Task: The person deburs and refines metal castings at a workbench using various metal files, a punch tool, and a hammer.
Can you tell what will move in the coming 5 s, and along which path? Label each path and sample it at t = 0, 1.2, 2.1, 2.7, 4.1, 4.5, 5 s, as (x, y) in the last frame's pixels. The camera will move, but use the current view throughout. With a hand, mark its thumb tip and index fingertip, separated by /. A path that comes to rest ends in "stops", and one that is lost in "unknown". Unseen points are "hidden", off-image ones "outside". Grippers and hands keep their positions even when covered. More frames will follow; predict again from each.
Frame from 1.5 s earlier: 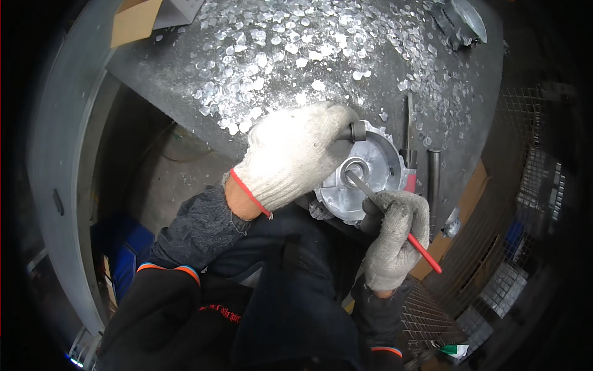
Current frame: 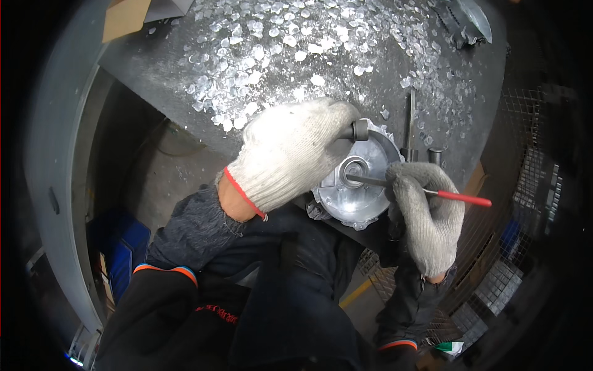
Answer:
red-handled hand file: (419, 190) (428, 211) (411, 207) (408, 235) (457, 198) (470, 168) (470, 169)
hollow steel punch: (329, 134) (330, 132) (330, 134) (329, 132) (332, 130) (317, 123) (303, 156)
finned round aluminum casting: (357, 174) (358, 175) (357, 174) (358, 175) (358, 174) (354, 171) (362, 116)
left hand: (343, 141)/(350, 130) (344, 142)/(351, 130) (340, 142)/(349, 131) (341, 140)/(350, 128) (343, 138)/(349, 126) (338, 136)/(337, 127) (333, 173)/(368, 149)
right hand: (396, 187)/(394, 172) (410, 192)/(414, 178) (403, 201)/(401, 193) (396, 222)/(398, 215) (447, 188)/(446, 176) (469, 181)/(461, 161) (462, 177)/(458, 158)

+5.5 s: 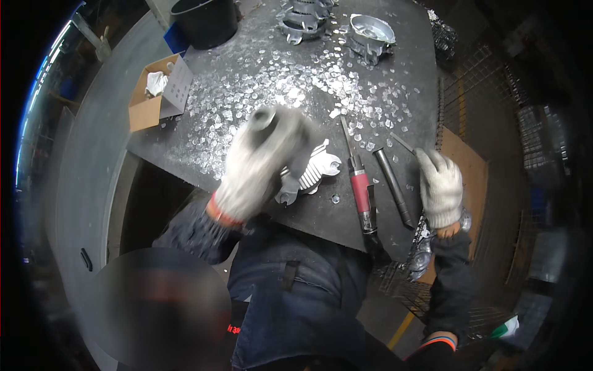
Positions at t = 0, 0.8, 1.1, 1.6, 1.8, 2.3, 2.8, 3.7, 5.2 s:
hollow steel punch: (266, 134) (360, 150) (364, 162) (290, 67) (282, 62) (300, 72) (321, 89) (219, 114) (251, 149)
steel striking rod: (394, 187) (389, 177) (386, 170) (408, 197) (395, 200) (388, 185) (370, 187) (343, 190) (351, 192)
left hand: (298, 133)/(310, 128) (386, 162)/(375, 167) (385, 178)/(371, 179) (313, 44)/(329, 85) (301, 39)/(314, 68) (321, 57)/(323, 84) (343, 95)/(341, 96) (230, 93)/(247, 97) (271, 132)/(285, 155)
right hand: (426, 170)/(422, 153) (483, 219)/(467, 201) (394, 204)/(403, 186) (402, 229)/(397, 216) (390, 232)/(386, 219) (384, 218)/(382, 204) (402, 110)/(404, 88) (336, 223)/(337, 213) (348, 221)/(348, 217)

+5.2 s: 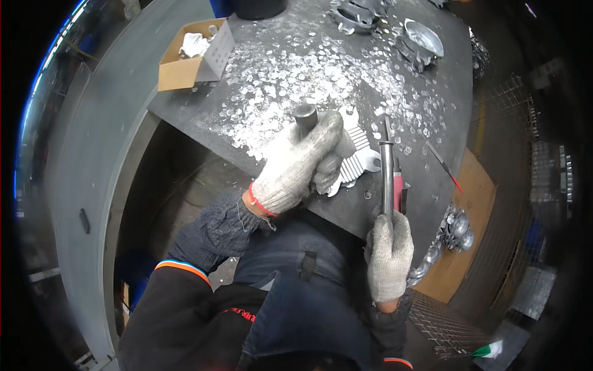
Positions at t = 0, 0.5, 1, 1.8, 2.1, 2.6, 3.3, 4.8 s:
hollow steel punch: (309, 132) (336, 171) (347, 186) (367, 155) (383, 178) (362, 209) (302, 101) (410, 93)
steel striking rod: (387, 192) (414, 199) (388, 207) (426, 193) stops
finned round aluminum casting: (341, 153) (341, 153) (341, 153) (341, 153) (341, 153) (341, 153) (308, 162) (424, 35)
left hand: (336, 119)/(341, 145) (363, 174)/(364, 160) (375, 193)/(374, 177) (410, 160)/(407, 171) (421, 179)/(412, 190) (393, 208)/(375, 198) (323, 111)/(314, 114) (423, 109)/(420, 100)
right hand: (380, 220)/(379, 216) (403, 240)/(403, 226) (376, 253)/(392, 229) (420, 211)/(437, 198) (422, 215)/(439, 203) (354, 219)/(358, 222) (448, 259)/(450, 257) (465, 282)/(468, 280)

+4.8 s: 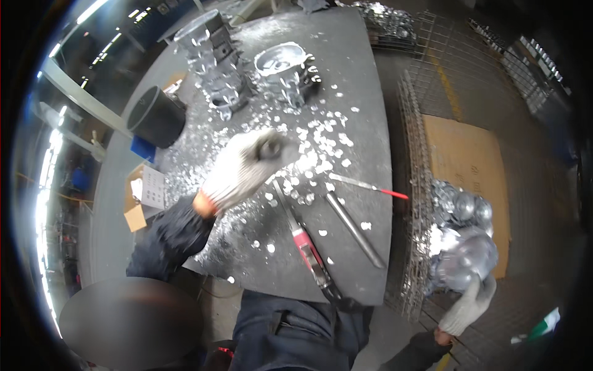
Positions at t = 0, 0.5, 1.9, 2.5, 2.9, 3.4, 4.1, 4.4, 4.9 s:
red-handled hand file: (369, 186) (369, 186) (285, 280) (287, 279) (274, 287) (272, 289) (274, 292) (280, 290) (270, 267)
hollow steel punch: (267, 151) (229, 251) (234, 258) stops
finned round aluminum casting: (466, 260) (259, 265) (262, 257) stops
left hand: (288, 156)/(285, 148) (239, 253)/(239, 238) (254, 256)/(247, 237) (252, 257)/(246, 239) (253, 257)/(246, 239) (252, 256)/(247, 237) stops
right hand: (476, 278)/(483, 271) (312, 243)/(326, 225) (264, 277)/(263, 260) (272, 270)/(270, 261) (268, 274)/(263, 262) (265, 276)/(261, 266) (272, 288)/(265, 277) (283, 287)/(275, 277) (276, 270)/(267, 258)

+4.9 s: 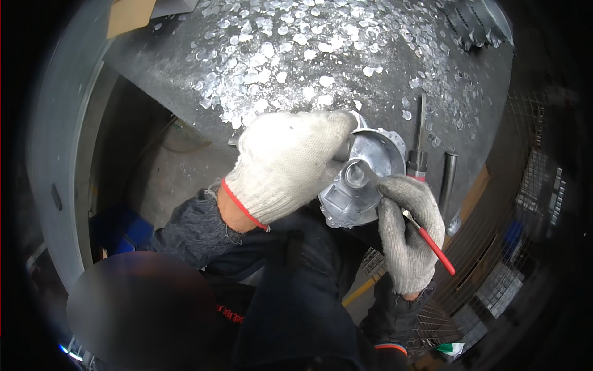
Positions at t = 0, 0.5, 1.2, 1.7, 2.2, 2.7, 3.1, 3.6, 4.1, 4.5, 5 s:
red-handled hand file: (410, 218) (410, 221) (413, 235) (431, 213) (485, 187) (473, 174) (477, 182) stops
hollow steel punch: (298, 147) (298, 149) (297, 148) (296, 149) (291, 169) (285, 191) (431, 120) (437, 143) (290, 33) (317, 44) (353, 79)
steel striking rod: (447, 192) (447, 192) (447, 192) (447, 192) (447, 192) (447, 192) (456, 216) (480, 262) (423, 281) (455, 323) (498, 356)
finned round aluminum casting: (359, 174) (360, 174) (359, 175) (359, 175) (389, 127) (353, 186) stops
left hand: (331, 157)/(345, 129) (335, 159)/(345, 129) (330, 159)/(342, 129) (330, 158)/(343, 127) (338, 133)/(402, 98) (316, 241)/(333, 227) (482, 131)/(468, 134) (472, 160)/(451, 158) outside/(356, 30) (368, 42)/(357, 73) (396, 90)/(387, 88)
right hand: (381, 207)/(384, 189) (385, 209)/(392, 193) (391, 222)/(401, 207) (401, 200)/(408, 185) (487, 185)/(481, 160) (458, 186)/(462, 165) (431, 201)/(447, 192) (452, 236)/(450, 225) (392, 277)/(395, 254) (418, 288)/(425, 241) (418, 194)/(463, 117)

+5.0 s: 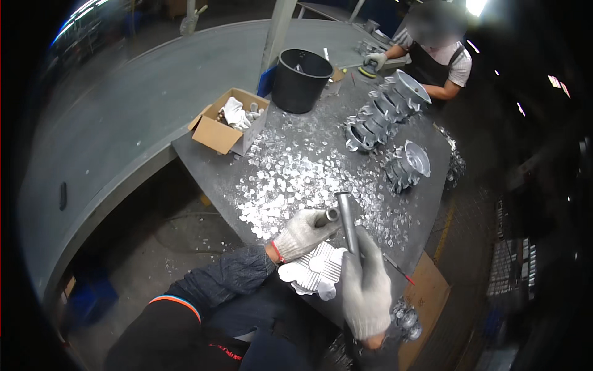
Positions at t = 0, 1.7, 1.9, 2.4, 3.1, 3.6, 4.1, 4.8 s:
hollow steel punch: (322, 220) (305, 189) (311, 192) (312, 194) (321, 210) (318, 213) (338, 227) (325, 247)
steel striking rod: (352, 243) (366, 295) (378, 274) (364, 234) (382, 244) (324, 280) (324, 268) (368, 297)
left hand: (343, 224)/(339, 225) (323, 171)/(323, 189) (329, 176)/(327, 194) (333, 199)/(330, 203) (343, 213)/(343, 209) (346, 215)/(337, 214) (359, 228)/(349, 215) (348, 247)/(342, 256)
right hand: (347, 258)/(364, 228) (354, 309)/(370, 294) (367, 296)/(387, 276) (356, 261)/(373, 227) (369, 274)/(389, 242) (313, 306)/(330, 282) (312, 284)/(328, 259) (358, 313)/(373, 297)

